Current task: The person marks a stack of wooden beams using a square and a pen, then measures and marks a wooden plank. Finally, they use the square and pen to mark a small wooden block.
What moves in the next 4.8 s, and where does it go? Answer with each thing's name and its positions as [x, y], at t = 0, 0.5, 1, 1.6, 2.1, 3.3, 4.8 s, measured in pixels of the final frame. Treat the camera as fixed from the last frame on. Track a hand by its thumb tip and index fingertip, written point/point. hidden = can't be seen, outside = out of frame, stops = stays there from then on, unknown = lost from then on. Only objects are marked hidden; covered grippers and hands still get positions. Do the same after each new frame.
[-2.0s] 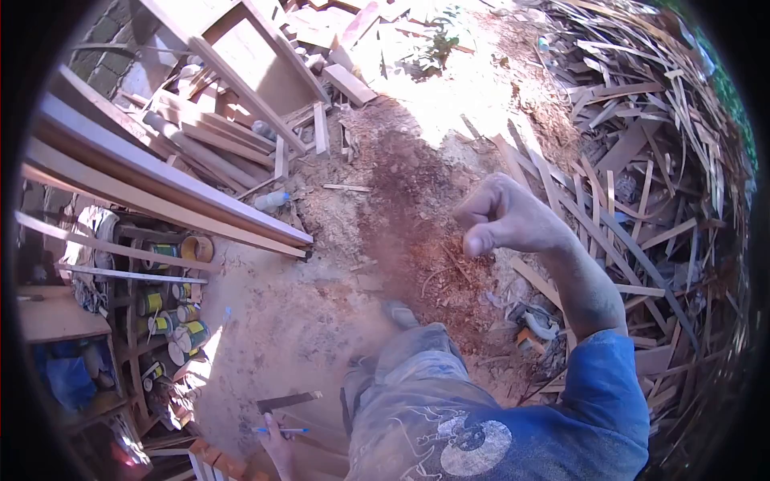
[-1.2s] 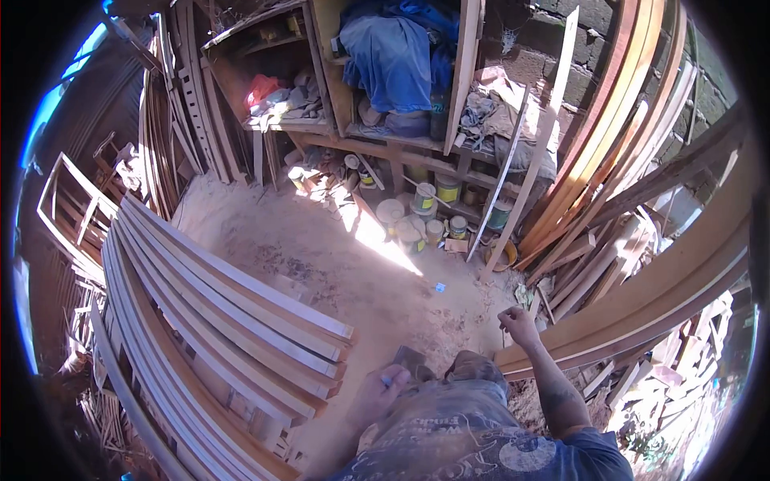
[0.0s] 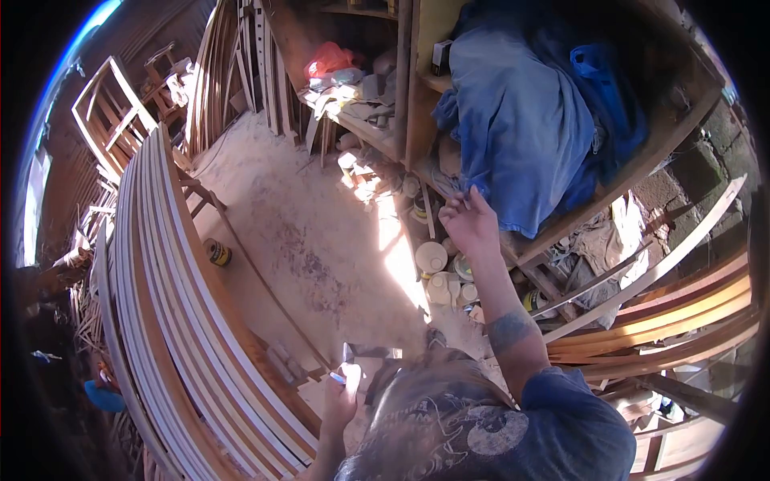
metal try square with dark handle: [366, 352] [351, 344] [370, 301] [366, 287] hidden [363, 366] outside
blue and white ballpoint pen: [340, 379] [331, 371] hidden hidden hidden hidden outside
blue fleece cloth: [517, 126] [513, 145] [513, 131] [508, 157] [506, 160] [511, 167] [511, 167]
left hand: [353, 368]/[361, 375] [338, 356]/[344, 371] [357, 311]/[362, 325] [370, 296]/[371, 305] [378, 305]/[379, 313] [370, 387]/[373, 389] outside
right hand: [475, 185]/[467, 191] [468, 229]/[473, 210] [508, 172]/[488, 160] [524, 168]/[510, 161] [531, 171]/[519, 167] [433, 270]/[433, 278] outside

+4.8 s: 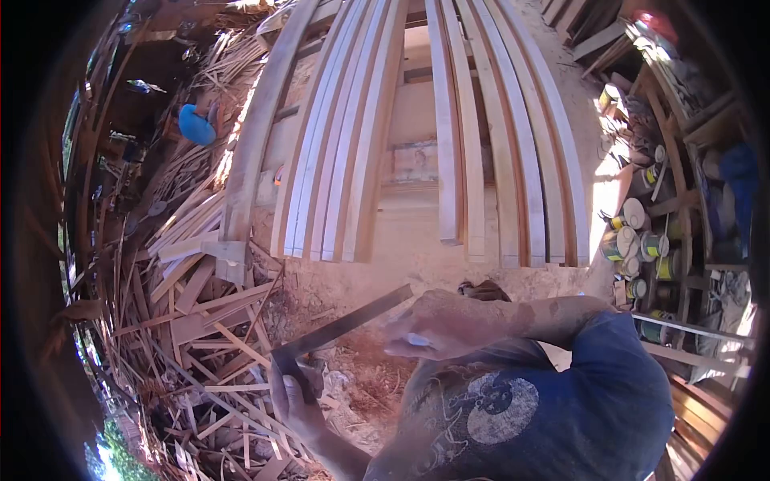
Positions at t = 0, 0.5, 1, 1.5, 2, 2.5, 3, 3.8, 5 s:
metal try square with dark handle: [331, 329] [355, 273] [440, 294] [426, 276] [392, 235] stops
blue and white ballpoint pen: [416, 340] [416, 295] [424, 353] [403, 336] [367, 278] [370, 272] [367, 278] [383, 267] [353, 275]
long pale wooden beam: [443, 120] [443, 120] [447, 94] [429, 92] [428, 93] [431, 97] stops
left hand: [284, 374]/[277, 348] [318, 261]/[339, 255] [424, 217]/[442, 206] [399, 212]/[411, 208] [405, 211]/[414, 212] [404, 214]/[414, 209] stops
right hand: [397, 349]/[403, 345] [393, 282]/[389, 280] [418, 334]/[415, 339] [406, 305]/[400, 309] [371, 254]/[368, 259] [370, 254]/[369, 257] [369, 255]/[369, 257] [386, 245]/[392, 252] [357, 260]/[365, 263]

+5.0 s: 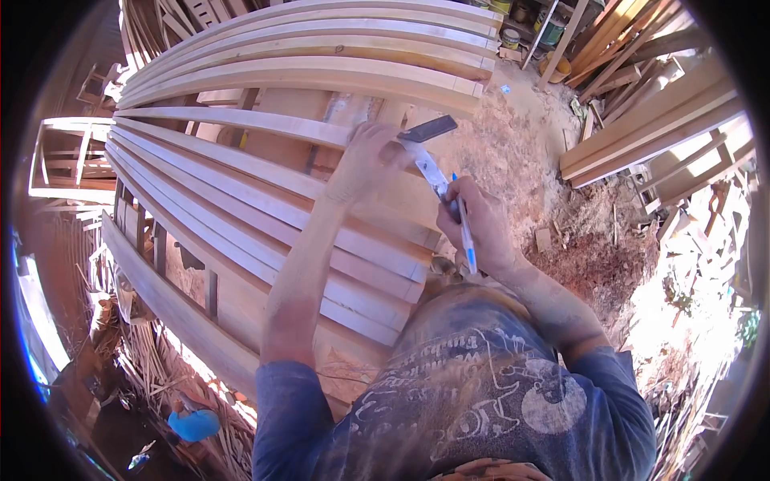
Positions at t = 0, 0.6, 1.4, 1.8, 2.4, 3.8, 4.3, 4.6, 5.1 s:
metal try square with dark handle: [427, 164] [362, 189] [434, 140] [433, 140] [431, 141] [432, 141] [431, 144] [338, 176] [398, 98]
blue and white ballpoint pen: [464, 226] [476, 162] [445, 185] [442, 182] [437, 178] [435, 178] [495, 164] [490, 140] [513, 120]
long pale wooden beam: [274, 124] [287, 118] [289, 97] [287, 98] [285, 98] [288, 97] [270, 101] [291, 104] [272, 147]
left hand: [403, 153]/[398, 130] [389, 195]/[365, 181] [427, 135]/[441, 118] [430, 136]/[437, 119] [431, 136]/[439, 118] [426, 138]/[434, 123] [435, 135]/[438, 119] [312, 184]/[298, 184] [329, 118]/[351, 129]
right hand: [445, 215]/[454, 201] [454, 149]/[442, 155] [437, 182]/[434, 159] [433, 179]/[430, 157] [429, 174]/[426, 154] [425, 177]/[426, 156] [473, 152]/[464, 158] [456, 136]/[446, 141] [486, 109]/[469, 112]

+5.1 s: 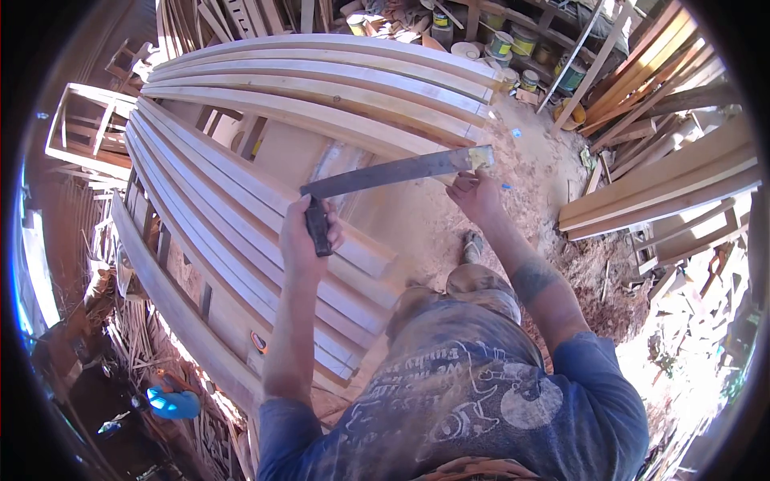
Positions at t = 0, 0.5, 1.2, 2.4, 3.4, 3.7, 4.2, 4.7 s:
metal try square with dark handle: [367, 178] [432, 189] [400, 189] [475, 207] [423, 178] [421, 179] stops
blue and white ballpoint pen: [499, 185] [472, 227] [429, 230] [481, 237] [406, 214] [409, 213] [411, 212] [481, 213]
long tan wooden beam: [313, 115] [294, 143] [294, 143] [297, 139] [291, 140] stops
left hand: [303, 194]/[322, 205] [393, 201]/[405, 207] [380, 219]/[387, 215] [385, 177]/[382, 176] [368, 189]/[395, 186] stops
right hand: [473, 172]/[456, 173] [463, 216]/[444, 226] [406, 235]/[406, 253] [454, 235]/[454, 252] [389, 216]/[394, 235] [391, 218]/[394, 234] [393, 216]/[393, 229] [454, 208]/[446, 218]

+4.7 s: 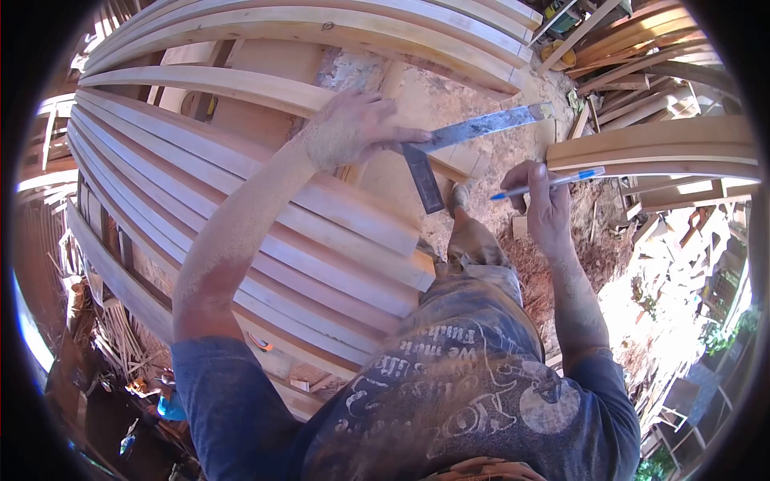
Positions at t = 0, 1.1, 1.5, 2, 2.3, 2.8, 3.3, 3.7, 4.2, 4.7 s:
metal try square with dark handle: [455, 133] [451, 135] [435, 140] [403, 180] [425, 197] [415, 197] [415, 198] [415, 199] [413, 204] [492, 149]
blue and white ballpoint pen: [547, 184] [542, 155] [502, 130] [473, 187] [483, 187] [460, 155] [454, 154] [456, 156] [445, 161] [530, 168]
long tan wooden beam: [259, 88] [258, 89] [247, 81] [272, 107] [275, 96] [289, 103] [291, 101] [295, 99] [300, 102] [313, 86]
left hand: [389, 145]/[431, 141] [384, 141]/[425, 137] [400, 144]/[411, 106] [374, 187]/[396, 171] [395, 189]/[427, 188] [372, 190]/[418, 186] [369, 192]/[415, 186] [389, 208]/[420, 187] [388, 206]/[417, 188] [474, 149]/[478, 130]
right hand: [516, 176]/[500, 185] [506, 143]/[510, 139] [472, 121]/[473, 117] [439, 178]/[425, 185] [447, 173]/[431, 174] [437, 166]/[431, 174] [433, 173]/[433, 181] [433, 177]/[434, 183] [425, 176]/[424, 180] [516, 162]/[492, 179]

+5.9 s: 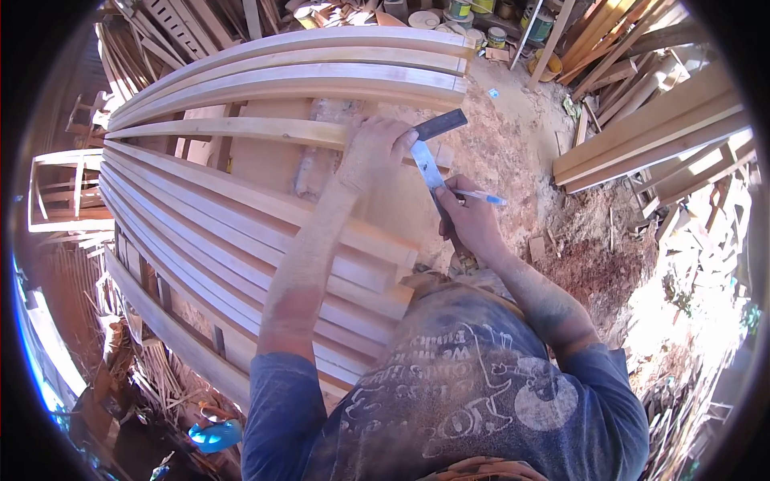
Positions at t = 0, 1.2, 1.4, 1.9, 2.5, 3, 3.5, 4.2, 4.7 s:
metal try square with dark handle: [425, 161] [423, 162] [422, 161] [423, 162] [425, 168] [426, 166] [420, 173] [429, 127] [434, 132]
blue and white ballpoint pen: [478, 196] [477, 197] [475, 197] [482, 202] [470, 160] [482, 178] [498, 234] [495, 142] [448, 179]
long tan wooden beam: [271, 130] [270, 130] [271, 130] [264, 132] [262, 133] [264, 134] [271, 133] [285, 104] [288, 108]
left hand: [411, 136]/[407, 134] [403, 138]/[400, 131] [404, 136]/[400, 135] [403, 139]/[400, 136] [402, 140]/[402, 133] [401, 140]/[400, 134] [406, 173]/[396, 141] [422, 123]/[430, 95] [427, 130]/[433, 106]
right hand: [439, 190]/[440, 197] [440, 188]/[437, 198] [439, 188]/[437, 197] [445, 186]/[443, 192] [437, 150]/[446, 153] [444, 171]/[460, 173] [460, 234]/[471, 223] [476, 123]/[467, 132] [434, 171]/[432, 150]

